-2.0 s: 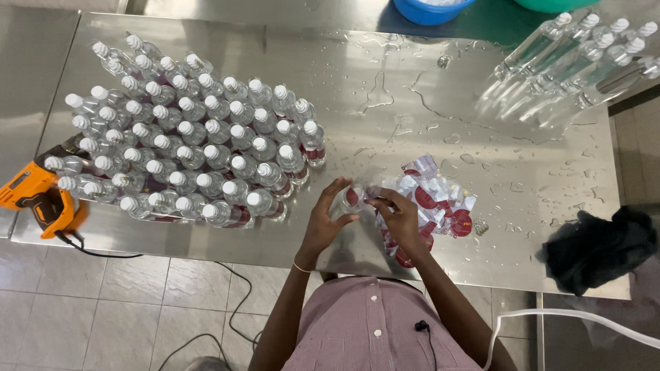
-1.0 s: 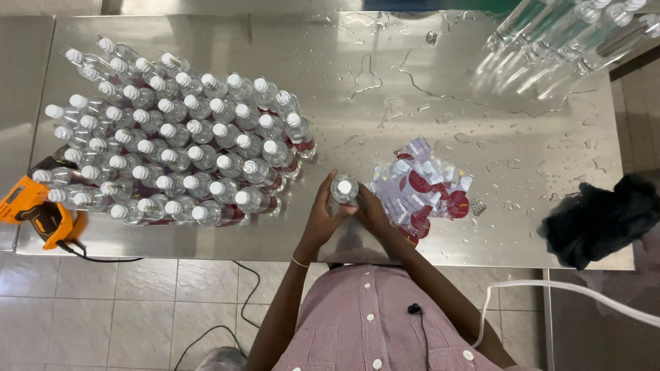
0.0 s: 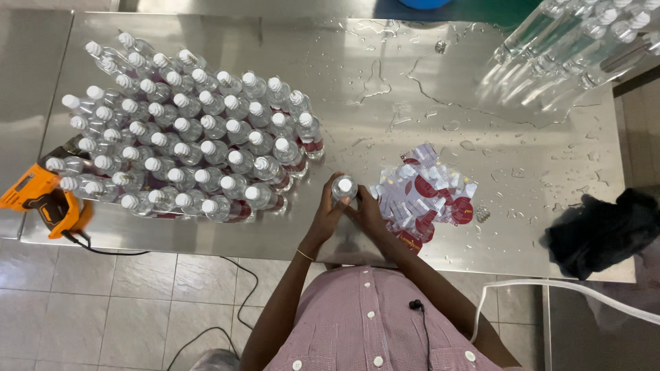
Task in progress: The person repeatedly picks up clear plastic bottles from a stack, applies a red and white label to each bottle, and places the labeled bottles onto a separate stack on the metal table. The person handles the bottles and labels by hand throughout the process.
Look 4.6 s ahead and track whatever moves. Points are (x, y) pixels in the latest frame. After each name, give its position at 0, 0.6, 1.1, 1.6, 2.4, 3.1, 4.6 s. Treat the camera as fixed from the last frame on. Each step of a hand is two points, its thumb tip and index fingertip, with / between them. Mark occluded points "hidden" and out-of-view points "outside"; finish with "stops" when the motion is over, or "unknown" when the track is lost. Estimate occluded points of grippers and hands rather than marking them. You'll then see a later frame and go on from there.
clear plastic bottle with white cap: (344, 190) (289, 182) stops
clear plastic bottle with white cap: hidden (540, 23) (540, 23) (525, 40) (366, 161) (355, 169) (355, 169)
red and white sleeve label: (344, 201) (296, 187) stops
red and white sleeve label: hidden hidden hidden hidden hidden (394, 202) (358, 128)
left hand: (347, 196)/(338, 173) (309, 207)/(305, 199) (375, 215)/(367, 206) (382, 219)/(376, 211) (402, 216)/(402, 209) (353, 194)/(385, 197) (338, 150)/(331, 126)
right hand: (340, 205)/(348, 189) (323, 197)/(324, 171) (519, 68)/(550, 53) (516, 26)/(546, 22) (356, 180)/(361, 153) (407, 208)/(413, 190) (368, 137)/(373, 120)

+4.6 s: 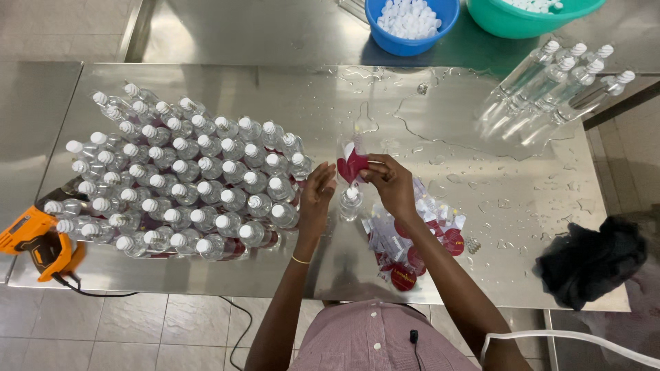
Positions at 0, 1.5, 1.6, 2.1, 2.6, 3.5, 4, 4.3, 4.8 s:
clear plastic bottle with white cap: (351, 203) (350, 203) (349, 201) (351, 201) (322, 197) (303, 192) stops
clear plastic bottle with white cap: (594, 97) (594, 97) (594, 97) (594, 97) (594, 97) (597, 95) (580, 117) (413, 198) (346, 235)
red and white sleeve label: (353, 163) (350, 213) (349, 211) (350, 211) (325, 207) (306, 200) stops
left hand: (334, 185)/(327, 163) (354, 221)/(341, 189) (357, 216)/(335, 185) (351, 206)/(342, 185) (325, 203)/(305, 186) (367, 254)/(351, 243) (367, 256)/(351, 247) (361, 250)/(347, 237) (324, 260)/(316, 246)
right hand: (362, 172)/(367, 156) (353, 220)/(363, 197) (350, 219)/(361, 191) (347, 219)/(351, 196) (323, 211)/(327, 188) (577, 106)/(625, 98) (553, 119)/(594, 107) (405, 213)/(414, 198) (347, 256)/(349, 219)

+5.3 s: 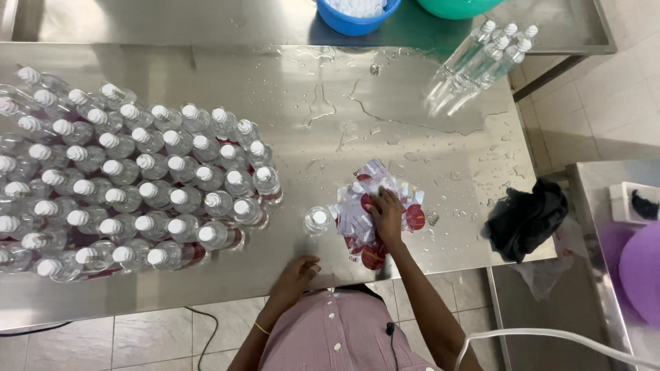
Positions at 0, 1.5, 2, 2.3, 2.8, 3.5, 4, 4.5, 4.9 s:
clear plastic bottle with white cap: (318, 221) (318, 221) (318, 221) (318, 221) (321, 220) (321, 220) (318, 223) (318, 221) (304, 221)
red and white sleeve label: (371, 203) (319, 198) (315, 183) (314, 185) (323, 217) (324, 228) (321, 233) (321, 231) (307, 232)
left hand: (315, 268)/(319, 261) (340, 206)/(315, 209) (308, 220)/(286, 200) (309, 209)/(293, 186) (325, 229)/(310, 203) (322, 232)/(305, 209) (327, 231)/(309, 205) (321, 227)/(311, 206) (306, 230)/(293, 207)
right hand: (367, 204)/(371, 193) (332, 215)/(337, 192) (330, 191)/(324, 175) (327, 192)/(317, 178) (338, 223)/(330, 204) (325, 234)/(330, 213) (315, 239)/(319, 213) (310, 236)/(320, 219) (301, 238)/(309, 222)

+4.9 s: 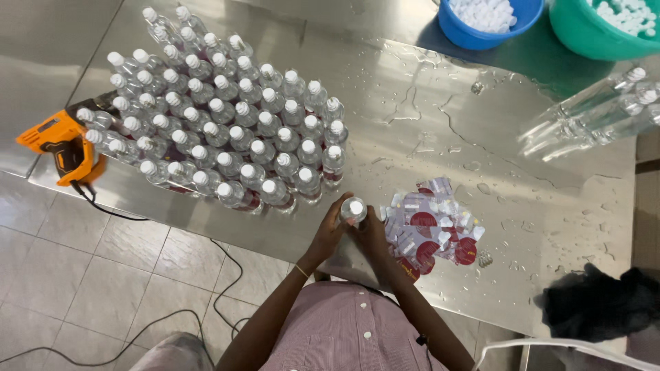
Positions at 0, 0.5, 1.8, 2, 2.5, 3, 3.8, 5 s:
clear plastic bottle with white cap: (354, 211) (303, 211) (298, 205) stops
clear plastic bottle with white cap: (606, 116) (606, 116) (436, 185) (373, 217) (364, 227) stops
red and white sleeve label: (353, 222) (311, 216) (302, 211) stops
red and white sleeve label: hidden hidden hidden hidden (422, 211) (445, 196) (416, 219) (374, 187)
left hand: (354, 218)/(349, 194) (319, 213)/(289, 207) (378, 231)/(360, 211) (367, 238)/(347, 213) (346, 238)/(338, 214) (354, 230)/(351, 217) (400, 218)/(397, 185) (388, 210)/(363, 178)
right hand: (345, 225)/(357, 214) (368, 222)/(372, 202) (424, 198)/(441, 171) (363, 233)/(373, 201) (418, 234)/(417, 211) (445, 216)/(452, 202) (434, 229)/(456, 202) (385, 208)/(398, 188)

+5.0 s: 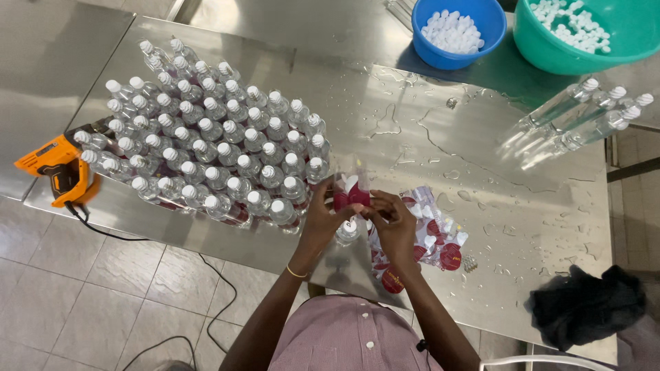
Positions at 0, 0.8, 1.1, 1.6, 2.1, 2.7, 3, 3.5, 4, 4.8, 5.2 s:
clear plastic bottle with white cap: (348, 231) (350, 229) (351, 234) (350, 234) (347, 233) (344, 230) (344, 229) (321, 199) (313, 201) stops
clear plastic bottle with white cap: (596, 130) (596, 130) (596, 130) (596, 130) (596, 130) (596, 130) (596, 130) (596, 130) (596, 130) (601, 131) (484, 177)
red and white sleeve label: (352, 191) (356, 222) (353, 237) (351, 242) (346, 243) (345, 240) (344, 239) (324, 211) (316, 209) stops
left hand: (365, 210)/(341, 183) (352, 241)/(339, 208) (350, 250)/(339, 216) (344, 243)/(337, 218) (353, 255)/(334, 217) (337, 235)/(335, 216) (335, 236)/(334, 216) (316, 243)/(307, 228) (337, 246)/(347, 260) (321, 268)/(326, 266) (344, 271)/(340, 258)
right hand: (364, 210)/(375, 191) (363, 231)/(367, 221) (361, 240)/(362, 229) (345, 247)/(363, 230) (349, 239)/(356, 230) (340, 245)/(350, 231) (337, 245)/(348, 231) (316, 211)/(327, 198) (473, 212)/(485, 203) (582, 125)/(616, 129) (467, 187)/(483, 172)

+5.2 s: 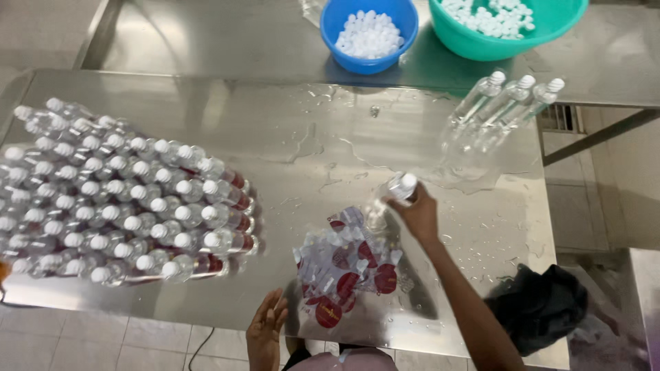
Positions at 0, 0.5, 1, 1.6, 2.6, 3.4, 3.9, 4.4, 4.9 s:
clear plastic bottle with white cap: (395, 193) (254, 282) (249, 280) (249, 280) (249, 280) (249, 280) (252, 279) (263, 275) (274, 273)
red and white sleeve label: hidden hidden (343, 280) (360, 266) (237, 261) (247, 269) (259, 271) (262, 272) (272, 279)
left hand: (271, 311)/(271, 294) (192, 321)/(218, 346) (203, 302)/(223, 287) (255, 326)/(278, 323) (239, 286)/(216, 243) (240, 293)/(224, 257) (239, 291)/(228, 255) (255, 290)/(249, 264) (267, 285)/(255, 260)
right hand: (385, 202)/(403, 182) (252, 296)/(263, 258) (325, 283)/(342, 265) (348, 283)/(360, 273) (249, 271)/(252, 253) (265, 276)/(260, 260) (278, 276)/(279, 272) (273, 288)/(278, 272) (273, 285)/(281, 267)

